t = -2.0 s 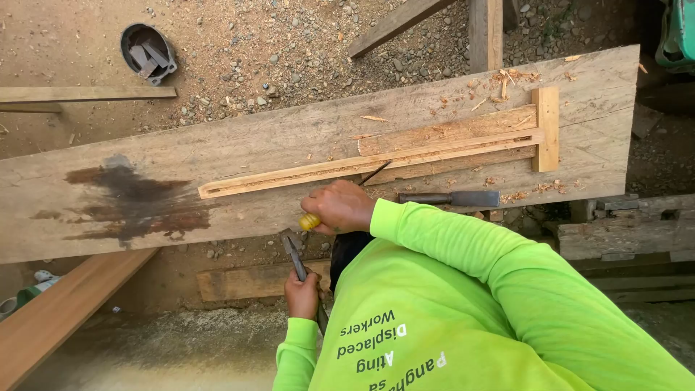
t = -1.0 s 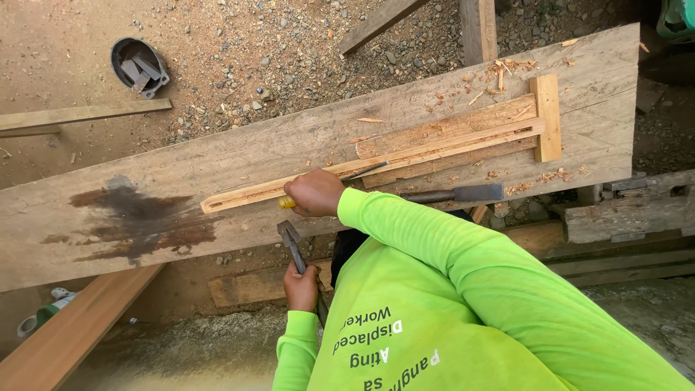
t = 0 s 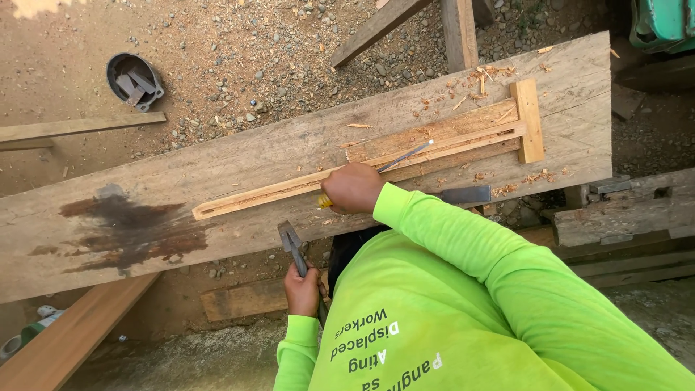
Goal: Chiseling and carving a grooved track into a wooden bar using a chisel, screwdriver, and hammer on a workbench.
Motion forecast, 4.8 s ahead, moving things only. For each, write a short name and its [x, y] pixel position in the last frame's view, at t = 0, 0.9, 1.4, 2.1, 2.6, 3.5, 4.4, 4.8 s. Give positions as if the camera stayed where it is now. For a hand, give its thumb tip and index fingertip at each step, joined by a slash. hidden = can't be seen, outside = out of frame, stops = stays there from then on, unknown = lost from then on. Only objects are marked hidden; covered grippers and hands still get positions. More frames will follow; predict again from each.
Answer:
steel claw hammer: [299, 262] [288, 267] [301, 257] [279, 287] [260, 277] [300, 262] [304, 248] [305, 246]
yellow-handled screwdriver: [371, 175] [333, 202] [469, 139] [277, 242] [298, 219] [360, 191] [376, 174] [373, 175]
left hand: [315, 269]/[313, 267] [305, 270]/[301, 268] [318, 264]/[314, 264] [292, 277]/[289, 272] [273, 285]/[270, 285] [314, 272]/[312, 271] [320, 259]/[315, 254] [321, 257]/[317, 250]
right hand: [330, 208]/[336, 195] [310, 240]/[310, 220] [462, 149]/[471, 148] [261, 286]/[256, 266] [274, 254]/[274, 234] [337, 225]/[335, 204] [345, 209]/[348, 190] [342, 209]/[348, 190]

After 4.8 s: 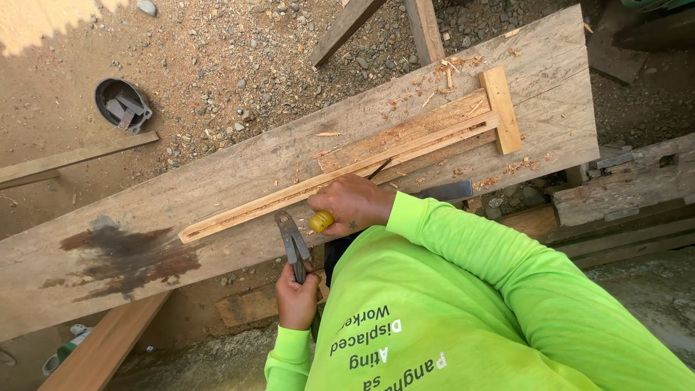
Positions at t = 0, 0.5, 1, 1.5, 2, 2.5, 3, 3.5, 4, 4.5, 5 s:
steel claw hammer: [298, 265] [308, 254] [304, 249] [285, 263] [293, 250] [293, 251] [284, 249] [288, 255] [312, 254] [308, 242] [311, 240]
yellow-handled screwdriver: [351, 193] [347, 189] [347, 187] [343, 186] [343, 186] [342, 184] [342, 185] [349, 189] [431, 193] [458, 185] [458, 185]
wide chisel with dark wooden handle: [427, 195] [427, 195] [427, 195] [427, 195] [427, 195] [427, 195] [427, 195] [427, 195] [427, 195] [424, 197] [449, 151]
left hand: [315, 273]/[310, 268] [325, 262]/[318, 255] [318, 260]/[313, 253] [311, 257]/[301, 255] [311, 257]/[308, 253] [313, 253]/[308, 251] [304, 248]/[298, 246] [306, 261]/[303, 257] [320, 268]/[314, 259] [318, 258]/[308, 259] [321, 257]/[309, 258]
right hand: [324, 230]/[327, 212] [317, 220]/[324, 205] [317, 218]/[321, 200] [309, 213]/[318, 200] [309, 213]/[315, 198] [310, 211]/[313, 195] [312, 209]/[314, 195] [311, 211]/[320, 197] [399, 212]/[398, 194] [408, 215]/[404, 192] [436, 145]/[446, 134]

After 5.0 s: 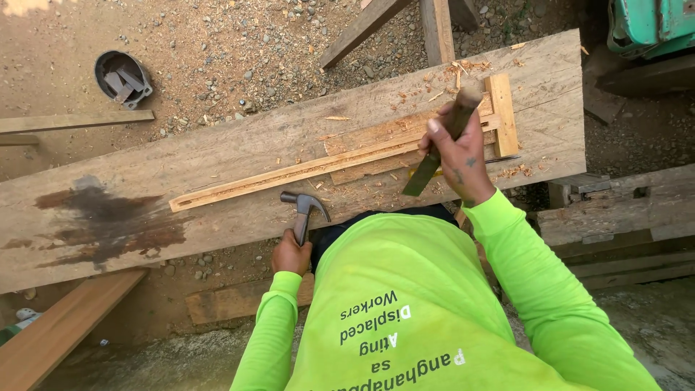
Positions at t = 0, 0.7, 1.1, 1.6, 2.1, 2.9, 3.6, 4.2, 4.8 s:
steel claw hammer: [301, 225] [302, 223] [302, 223] [300, 224] [298, 221] [378, 149] [397, 157] [404, 163] [342, 167]
wide chisel with dark wooden handle: [443, 141] [444, 108] [423, 112] [423, 128] [424, 137] [417, 142] [415, 139] [411, 135] [385, 134]
left hand: [309, 242]/[296, 242] [309, 242]/[296, 239] [309, 242]/[296, 240] [308, 242]/[295, 239] [303, 240]/[291, 238] [365, 180]/[352, 168] [387, 190]/[367, 176] [390, 192]/[372, 172] [338, 204]/[324, 194]
right hand: [432, 121]/[442, 113] [439, 85]/[445, 90] [411, 101]/[415, 102] [404, 133]/[411, 121] [402, 140]/[412, 132] [392, 141]/[393, 125] [390, 143]/[398, 129] [395, 143]/[401, 131] [372, 149]/[371, 129]

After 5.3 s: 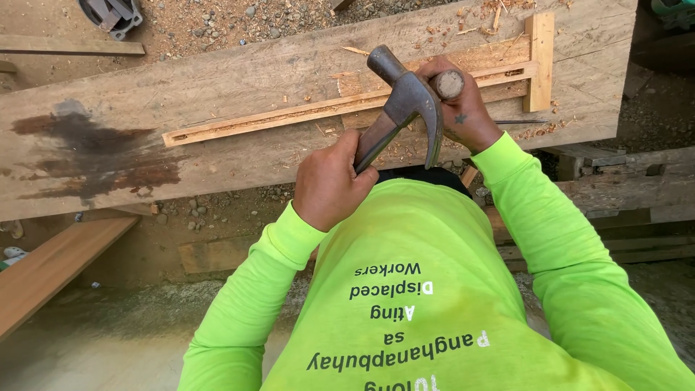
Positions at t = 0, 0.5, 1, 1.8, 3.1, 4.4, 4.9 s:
steel claw hammer: [380, 133] [423, 132] [423, 114] [386, 134] [358, 152] [400, 128] [426, 117]
left hand: [370, 167]/[356, 159] [403, 168]/[387, 147] [411, 149]/[392, 127] [379, 169]/[363, 160] [353, 183]/[340, 178] [386, 165]/[370, 153] [403, 152]/[390, 134]
right hand: [410, 99]/[415, 84] [416, 96]/[423, 89] [414, 99]/[416, 85] [417, 107]/[418, 94] [415, 106]/[420, 99] [432, 107]/[429, 82] [426, 101]/[428, 88]

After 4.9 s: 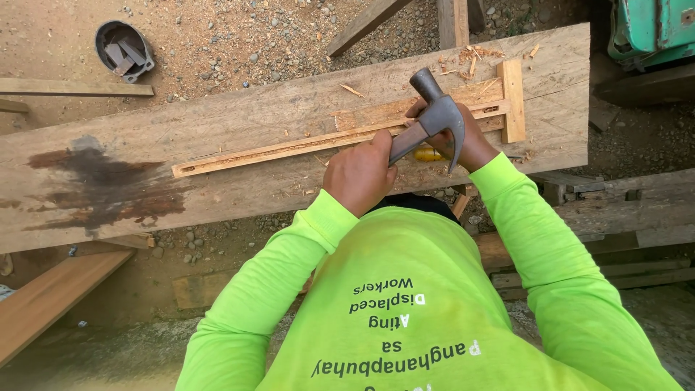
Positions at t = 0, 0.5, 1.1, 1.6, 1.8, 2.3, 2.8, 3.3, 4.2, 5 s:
steel claw hammer: [410, 138] [428, 140] [431, 138] [457, 145] [429, 141] [339, 180] [320, 213] [317, 211] [317, 211] [312, 238]
wide chisel with dark wooden handle: [431, 119] [441, 122] [442, 123] [444, 123] [444, 125] [498, 84] [464, 77] [441, 83] [444, 104] [433, 92]
left hand: [391, 169]/[380, 153] [406, 175]/[392, 159] [412, 172]/[397, 155] [430, 178]/[420, 151] [404, 169]/[395, 153] [341, 207]/[330, 206] [323, 234]/[315, 233] [322, 230]/[315, 228] [322, 232]/[314, 232] [314, 261]/[307, 256]
right hand: [410, 128]/[412, 117] [422, 128]/[426, 116] [427, 136]/[427, 111] [424, 131]/[428, 121] [422, 133]/[428, 124] [479, 76]/[497, 66] [445, 85]/[455, 62] [423, 95]/[432, 79] [431, 110]/[433, 99] [416, 100]/[419, 90]

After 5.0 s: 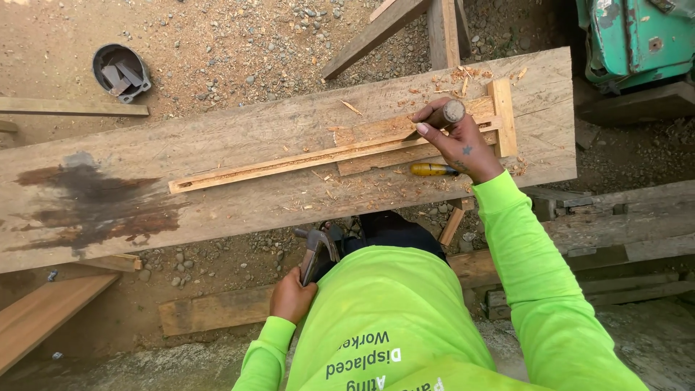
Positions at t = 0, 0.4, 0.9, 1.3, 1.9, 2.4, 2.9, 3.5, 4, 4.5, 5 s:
steel claw hammer: [311, 262] [310, 253] [316, 237] [320, 229] [344, 195] [410, 160] [419, 158] [408, 159] [422, 154] [403, 161] [383, 149]
wide chisel with dark wooden handle: [435, 121] [430, 116] [429, 116] [428, 123] [433, 130] [430, 143] [432, 140] [431, 142] [431, 142] [426, 143] [410, 142]
left hand: [313, 285]/[305, 280] [315, 276]/[309, 275] [320, 261]/[313, 259] [323, 255]/[316, 251] [343, 221]/[331, 220] [393, 190]/[382, 176] [402, 194]/[389, 177] [392, 192]/[380, 177] [411, 185]/[396, 170] [388, 194]/[377, 178] [371, 186]/[355, 175]
right hand: [419, 128]/[422, 119] [416, 130]/[415, 116] [416, 130]/[413, 117] [415, 136]/[411, 124] [416, 142]/[418, 136] [419, 153]/[414, 139] [421, 157]/[418, 137] [422, 156]/[420, 141] [425, 154]/[427, 147] [412, 156]/[407, 138] [396, 152]/[397, 133]

